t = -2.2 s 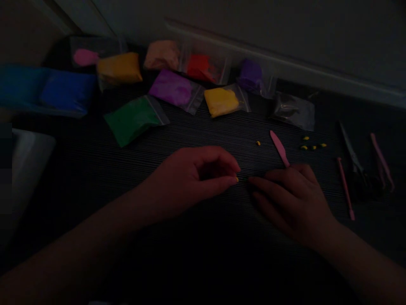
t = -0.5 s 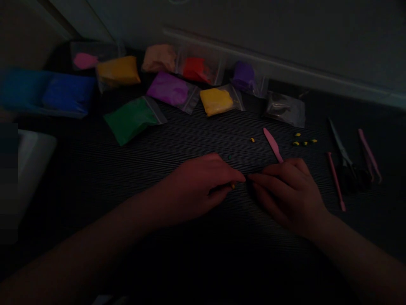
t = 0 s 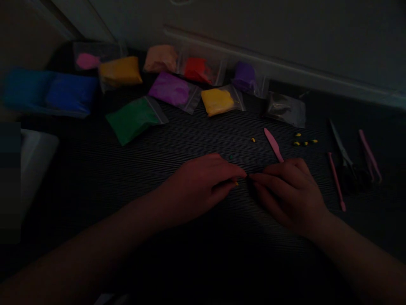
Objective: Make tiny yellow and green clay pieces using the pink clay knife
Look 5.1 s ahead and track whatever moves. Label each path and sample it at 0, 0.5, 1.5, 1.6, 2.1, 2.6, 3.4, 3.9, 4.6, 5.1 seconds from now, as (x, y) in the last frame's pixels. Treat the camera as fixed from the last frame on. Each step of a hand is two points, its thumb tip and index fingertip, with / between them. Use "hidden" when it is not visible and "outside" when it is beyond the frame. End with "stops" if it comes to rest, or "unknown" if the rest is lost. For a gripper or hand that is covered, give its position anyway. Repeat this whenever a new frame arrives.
tiny yellow clay piece: (236, 183) (249, 192) (254, 205) (252, 204) (251, 202) (251, 201) (250, 200) (233, 186) (226, 183) (226, 183)
tiny green clay piece: (248, 176) (267, 188) (257, 201) (255, 200) hidden hidden hidden hidden hidden (245, 177)
left hand: (234, 184)/(247, 179) (241, 192)/(249, 168) (246, 206)/(257, 181) (248, 207)/(258, 181) (247, 205)/(256, 182) (246, 204)/(256, 184) (247, 204)/(256, 184) (209, 137)/(214, 132) (201, 126)/(212, 128) (202, 126)/(212, 129)
right hand: (260, 189)/(252, 178) (275, 200)/(268, 189) (262, 210)/(260, 208) (260, 209)/(259, 207) (257, 207)/(255, 201) (257, 207)/(254, 200) (258, 206)/(254, 201) (245, 189)/(237, 186) (247, 179)/(234, 176) (260, 193)/(248, 180)

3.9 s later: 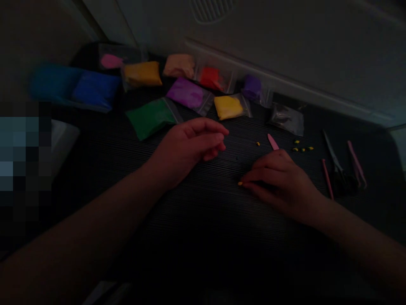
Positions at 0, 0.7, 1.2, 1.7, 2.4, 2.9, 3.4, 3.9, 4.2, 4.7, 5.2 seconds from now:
tiny green clay piece: hidden hidden (249, 177) (246, 176) (247, 175) (246, 176) (248, 177) (251, 175) (252, 178) (263, 187) hidden
left hand: (224, 137)/(228, 134) (218, 128)/(226, 130) (219, 128)/(226, 131) (219, 128)/(226, 131) (218, 128)/(226, 132) (219, 129)/(226, 131) (219, 129)/(227, 132) (219, 128)/(225, 131) (220, 129)/(226, 132) (229, 140)/(232, 137) unknown
right hand: (251, 186)/(243, 183) (252, 178)/(241, 175) (262, 192)/(252, 179) (259, 191)/(249, 178) (259, 190)/(249, 177) (257, 190)/(247, 177) (257, 190)/(249, 180) (259, 186)/(254, 175) (259, 183)/(257, 178) (270, 191)/(269, 189) unknown

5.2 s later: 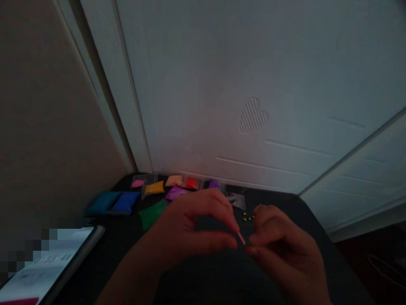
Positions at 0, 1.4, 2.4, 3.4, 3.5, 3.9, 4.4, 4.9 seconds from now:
tiny green clay piece: (246, 246) (246, 255) (243, 238) (244, 242) (244, 243) (244, 242) (244, 243) (247, 245)
left hand: (232, 249)/(241, 234) (237, 258)/(246, 255) (236, 247)/(245, 235) (238, 251)/(247, 240) (239, 251)/(247, 240) (241, 251)/(247, 241) (241, 252)/(247, 242) (241, 253)/(251, 243)
right hand: (249, 245)/(254, 249) (251, 260)/(252, 260) (251, 249)/(247, 246) (259, 248)/(261, 251) (259, 250)/(260, 253) (261, 246)/(262, 253) (260, 248)/(266, 254) (254, 254)/(254, 247)

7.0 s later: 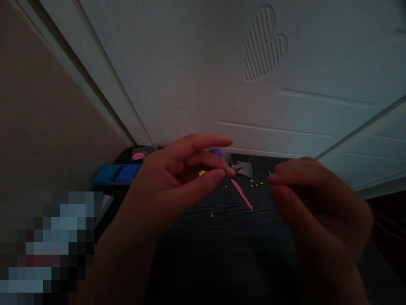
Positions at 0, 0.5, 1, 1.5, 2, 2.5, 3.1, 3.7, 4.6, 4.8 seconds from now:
tiny yellow clay piece: (212, 215) (212, 215) (212, 215) (212, 215) (212, 215) (212, 215) (212, 215) (212, 215) (212, 215) (229, 254)
tiny green clay piece: (226, 175) (232, 175) (236, 176) (239, 171) (236, 172) (244, 171) hidden hidden hidden hidden
left hand: (223, 180)/(232, 142) (230, 178)/(238, 146) (234, 180)/(237, 147) (235, 172)/(238, 143) (235, 173)/(241, 147) (224, 160)/(228, 139) (217, 155)/(223, 146) (217, 165)/(220, 154) (210, 226)/(216, 210) (212, 224)/(216, 212)
right hand: (273, 193)/(270, 186) (249, 190)/(243, 176) (250, 192)/(244, 175) (246, 185)/(240, 169) (241, 182)/(235, 170) (250, 177)/(245, 171) (285, 169)/(286, 175) (235, 201)/(234, 202) (242, 204)/(235, 198) (241, 205)/(238, 203)

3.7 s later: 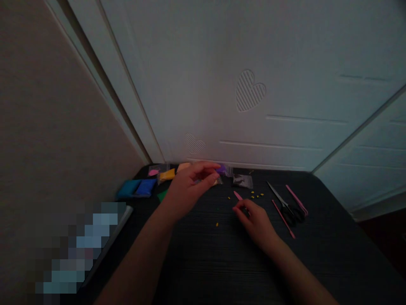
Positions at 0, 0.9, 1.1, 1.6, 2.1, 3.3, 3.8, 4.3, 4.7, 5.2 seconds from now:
left hand: (217, 177)/(220, 168) (215, 235)/(220, 221) (217, 233)/(220, 222) (218, 229)/(219, 224) (217, 226)/(219, 217) (210, 203)/(213, 200) (209, 200)/(210, 203) (194, 220)/(191, 219) (200, 204)/(199, 199) (212, 201)/(213, 194)
right hand: (237, 210)/(236, 211) (243, 214)/(237, 208) (242, 214)/(240, 213) (237, 217)/(235, 217) (236, 216)/(238, 218) (234, 215)/(236, 220) (235, 213)/(236, 217) (239, 218)/(240, 218) (239, 216)/(239, 217) (236, 219)/(237, 222)

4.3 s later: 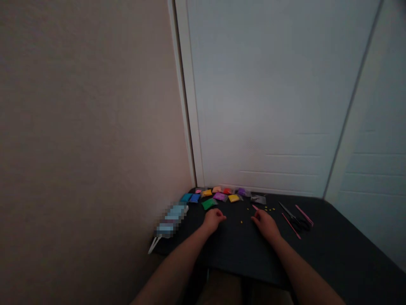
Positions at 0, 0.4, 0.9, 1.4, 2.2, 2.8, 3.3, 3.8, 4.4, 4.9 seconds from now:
left hand: (224, 216)/(222, 218) (228, 205)/(227, 204) (235, 205)/(236, 203) (239, 214)/(240, 206) stops
right hand: (254, 218)/(255, 220) (253, 215)/(254, 219) (251, 216)/(252, 221) (249, 220)/(248, 221) stops

